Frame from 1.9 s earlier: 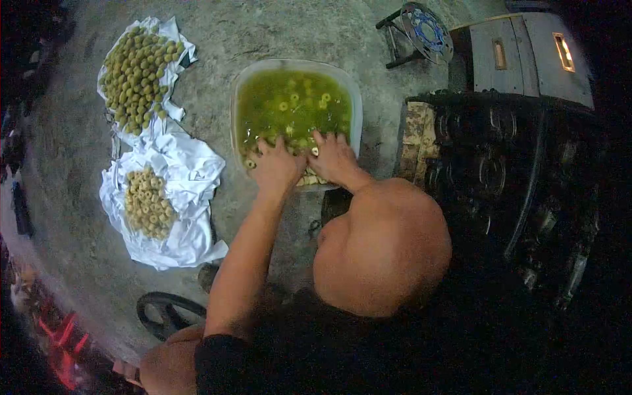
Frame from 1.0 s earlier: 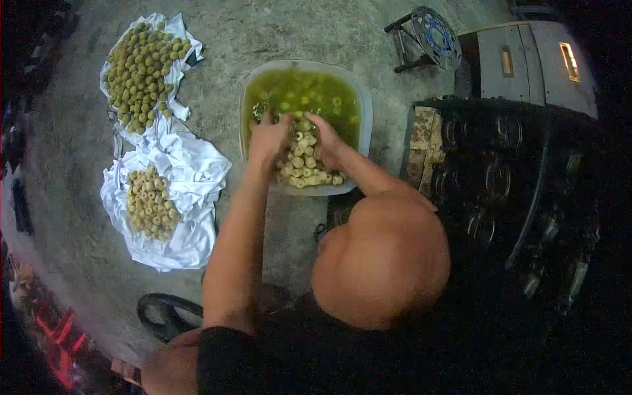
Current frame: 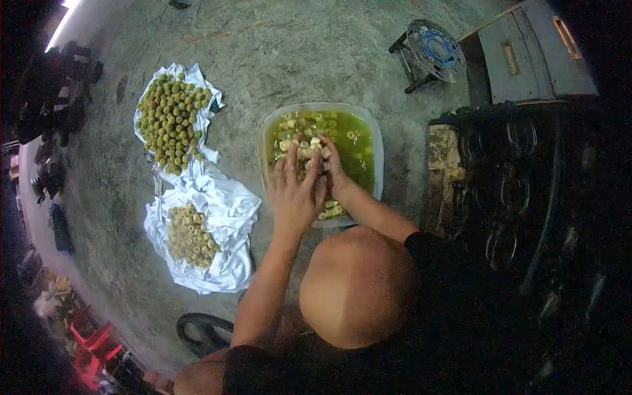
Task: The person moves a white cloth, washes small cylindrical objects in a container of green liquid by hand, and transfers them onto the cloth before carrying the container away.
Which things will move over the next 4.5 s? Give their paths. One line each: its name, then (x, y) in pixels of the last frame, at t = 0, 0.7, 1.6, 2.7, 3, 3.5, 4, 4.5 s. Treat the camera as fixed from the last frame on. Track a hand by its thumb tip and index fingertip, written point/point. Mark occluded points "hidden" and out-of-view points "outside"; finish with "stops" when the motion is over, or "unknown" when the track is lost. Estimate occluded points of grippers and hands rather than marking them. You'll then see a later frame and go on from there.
handful of pale cylindrical pieces: (307, 153) (314, 140) (155, 250) hidden hidden hidden hidden hidden
left hand: (324, 182)/(316, 150) (337, 167)/(326, 137) (148, 256)/(138, 250) (193, 204)/(185, 193) (304, 146)/(291, 120) (311, 160)/(298, 139) (318, 163)/(303, 159) (337, 156)/(321, 146)
right hand: (325, 135)/(299, 142) (342, 126)/(319, 130) (142, 234)/(151, 239) (226, 175)/(223, 162) (313, 148)/(302, 134) (328, 151)/(329, 127) (330, 151)/(343, 142) (339, 144)/(324, 150)

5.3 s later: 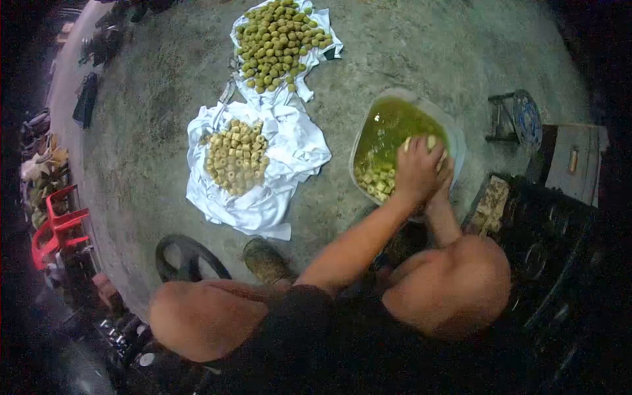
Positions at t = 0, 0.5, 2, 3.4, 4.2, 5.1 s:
left hand: (447, 163)/(440, 141) (452, 173)/(444, 153) (211, 180)/(203, 174) (208, 184)/(206, 182) (204, 143)/(199, 139) (206, 145)/(203, 140)
right hand: (453, 152)/(434, 143) (455, 172)/(439, 162) (260, 194)/(249, 185) (252, 192)/(249, 184) (235, 123)/(235, 112) (320, 84)/(321, 77)

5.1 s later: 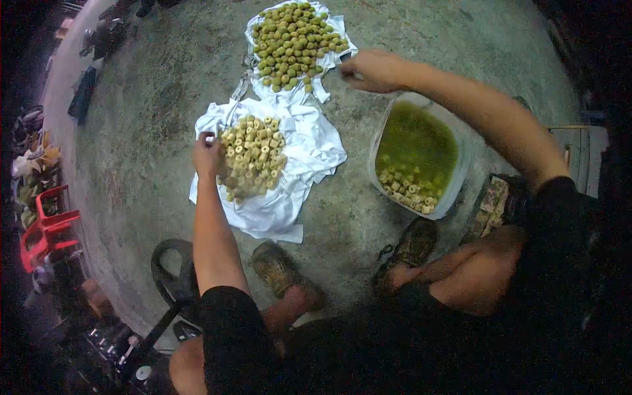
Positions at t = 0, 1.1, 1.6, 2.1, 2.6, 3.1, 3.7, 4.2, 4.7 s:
left hand: (217, 142)/(213, 137) (285, 130)/(282, 122) (215, 111)/(216, 102) (168, 176)/(166, 172) (172, 181)/(169, 179) (169, 184)/(166, 181) (167, 187)/(167, 185) (169, 193)/(166, 189) (170, 187)/(166, 185)
right hand: (350, 83)/(350, 76) (399, 183)/(401, 162) (401, 197)/(401, 174) (397, 200)/(395, 175) (401, 198)/(402, 178) (399, 199)/(397, 181) (399, 199)/(398, 186) (400, 197)/(400, 185) (407, 194)/(405, 194)

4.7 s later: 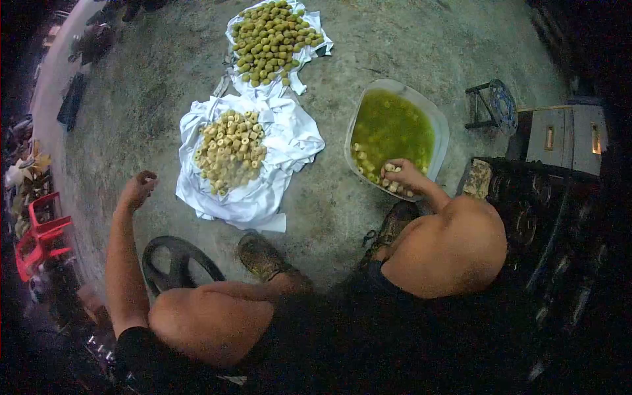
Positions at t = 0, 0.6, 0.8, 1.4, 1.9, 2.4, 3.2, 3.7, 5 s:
handful of pale cylindrical pieces: (393, 178) (406, 146) (338, 143) hidden hidden hidden hidden hidden hidden
left hand: (156, 181)/(153, 180) (139, 192)/(137, 186) (154, 190)/(152, 180) (175, 202)/(176, 195) (128, 103)/(137, 83) (330, 239)/(363, 216) (308, 224)/(340, 213) (302, 233)/(339, 219) (322, 230)/(339, 220)
right hand: (385, 177)/(383, 178) (389, 139)/(388, 143) (318, 142)/(318, 145) (259, 146)/(252, 129) (342, 126)/(350, 118) (387, 175)/(402, 159) (375, 180)/(393, 168) (375, 177)/(385, 168) (374, 187)/(382, 170)

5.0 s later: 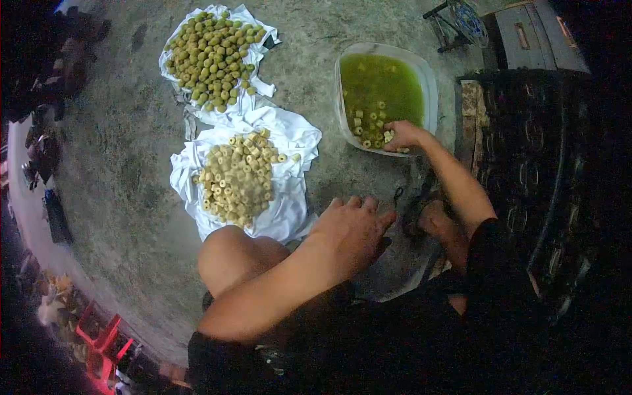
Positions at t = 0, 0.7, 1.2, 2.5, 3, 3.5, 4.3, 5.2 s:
handful of pale cylindrical pieces: (391, 138) (397, 133) (409, 122) hidden hidden hidden hidden hidden
left hand: (375, 235)/(384, 216) (370, 236)/(387, 211) (364, 233)/(388, 210) (338, 267)/(352, 236) (340, 266)/(354, 237) (386, 249)/(401, 220) (161, 297)/(151, 267) (324, 243)/(326, 235)
right hand: (386, 152)/(384, 131) (391, 143)/(388, 123) (400, 115)/(401, 111) (243, 176)/(226, 160) (233, 162)/(223, 141) (366, 109)/(376, 91) (348, 132)/(352, 105) (374, 145)/(380, 138)

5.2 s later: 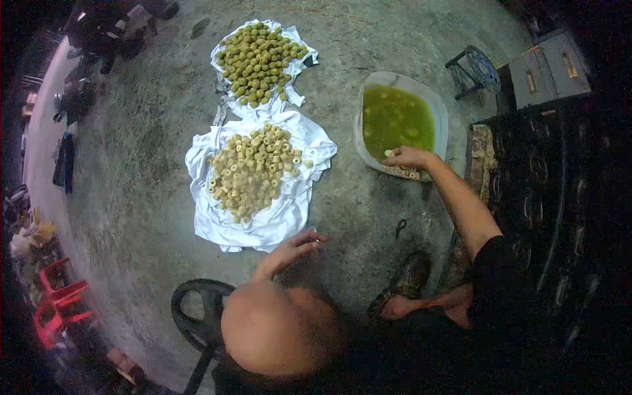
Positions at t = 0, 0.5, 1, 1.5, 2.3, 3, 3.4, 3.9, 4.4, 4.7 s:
handful of pale cylindrical pieces: (393, 157) (401, 163) (411, 162) (397, 140) (236, 156) hidden hidden hidden hidden hidden
single pale cylindrical piece: hidden hidden hidden hidden hidden (239, 119) (239, 119) (237, 119) (244, 103) (269, 140)
left hand: (318, 246)/(322, 241) (313, 246)/(317, 242) (311, 249)/(315, 244) (308, 248)/(314, 244) (308, 252)/(312, 248) (271, 230)/(278, 229) (234, 123)/(230, 115) (236, 132)/(231, 122) (239, 129)/(234, 118) (234, 128)/(231, 120)
right hand: (384, 164)/(391, 164) (397, 175)/(399, 160) (404, 163)/(404, 152) (394, 132)/(389, 124) (241, 175)/(228, 161) (233, 162)/(225, 145) (255, 121)/(254, 114) (240, 120)/(239, 116) (246, 110)/(249, 100) (269, 147)/(272, 137)

